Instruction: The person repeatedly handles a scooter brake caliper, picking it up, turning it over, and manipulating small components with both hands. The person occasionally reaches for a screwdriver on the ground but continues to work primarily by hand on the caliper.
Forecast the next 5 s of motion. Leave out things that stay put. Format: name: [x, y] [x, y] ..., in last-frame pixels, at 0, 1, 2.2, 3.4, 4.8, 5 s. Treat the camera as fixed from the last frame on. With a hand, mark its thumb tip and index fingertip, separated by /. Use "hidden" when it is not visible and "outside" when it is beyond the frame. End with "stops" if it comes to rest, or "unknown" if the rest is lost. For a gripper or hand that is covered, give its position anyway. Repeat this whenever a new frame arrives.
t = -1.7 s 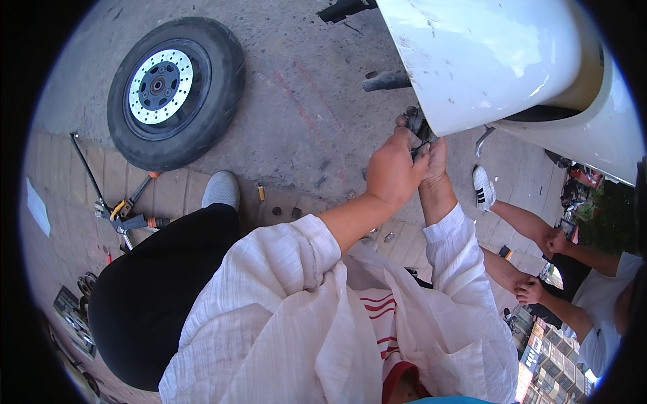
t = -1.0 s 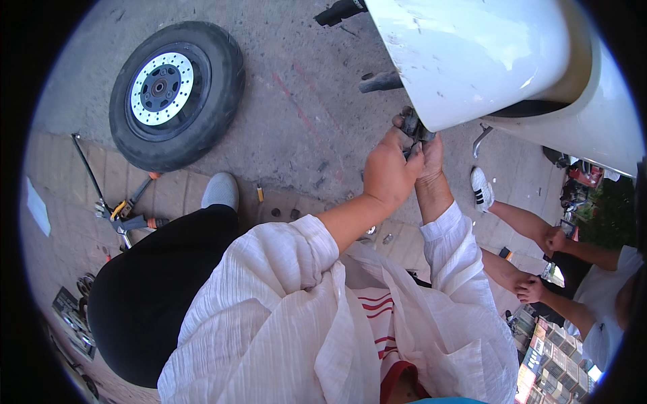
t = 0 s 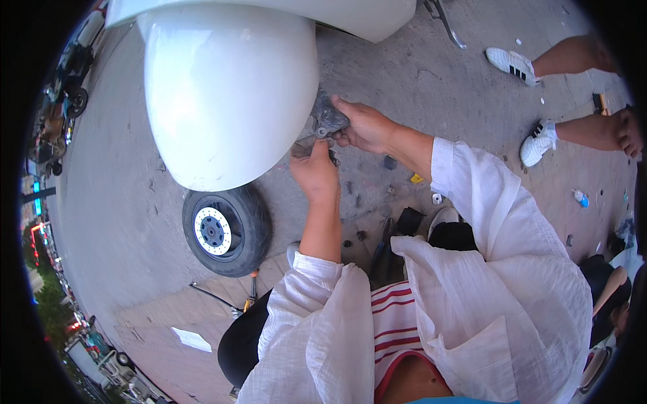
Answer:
grey metal brake caliper: [325, 121] [320, 126] [310, 126] [303, 135] [301, 140] [299, 140]
left hand: [320, 134]/[320, 138] [325, 140]/[308, 124] [294, 121]/[303, 129] [283, 120]/[309, 129] [279, 125]/[309, 133] [277, 125]/[304, 130]
right hand: [334, 96]/[323, 117] [330, 96]/[320, 122] [322, 102]/[319, 121] [360, 119]/[356, 112] [346, 124]/[341, 120] [348, 121]/[341, 119]

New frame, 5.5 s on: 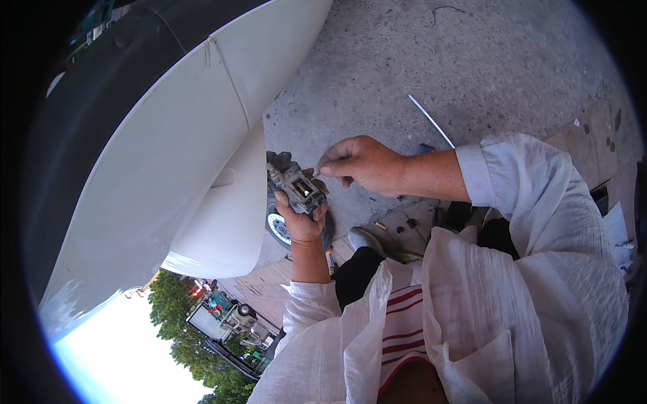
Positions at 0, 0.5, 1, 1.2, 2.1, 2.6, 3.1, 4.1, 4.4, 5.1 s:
grey metal brake caliper: [298, 187] [297, 187] [289, 193] [291, 192] [290, 191] [287, 194] [297, 189] [322, 161] [315, 160] [311, 162]
small metal caliper pin: [318, 171] [317, 171] [313, 186] [314, 183] [309, 181] [306, 187] hidden hidden hidden hidden
left hand: [268, 193]/[309, 169] [266, 194]/[309, 169] [258, 199]/[297, 166] [261, 198]/[297, 166] [261, 199]/[295, 173] [256, 203]/[297, 177] [268, 196]/[297, 180] [331, 191]/[305, 165] [324, 188]/[301, 170] [325, 184]/[306, 169]
right hand: [324, 171]/[321, 174] [323, 172]/[322, 177] [324, 186]/[326, 179] [326, 183]/[326, 175] [318, 183]/[315, 178] [313, 189]/[315, 182] [316, 180]/[312, 179] [336, 157]/[318, 144] [332, 155]/[316, 143] [329, 155]/[319, 151]

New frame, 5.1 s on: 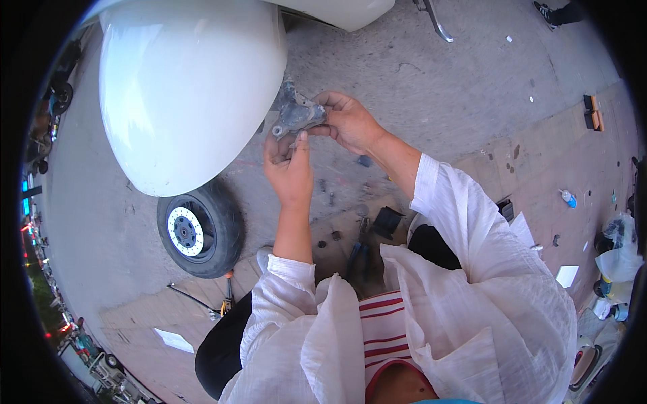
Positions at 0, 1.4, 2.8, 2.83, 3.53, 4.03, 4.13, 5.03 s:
grey metal brake caliper: [297, 113] [299, 115] [294, 118] [293, 118] [286, 120] stops
left hand: [305, 135]/[284, 121] [303, 134]/[282, 120] [299, 136]/[280, 124] [299, 136]/[280, 124] [294, 136]/[276, 123] stops

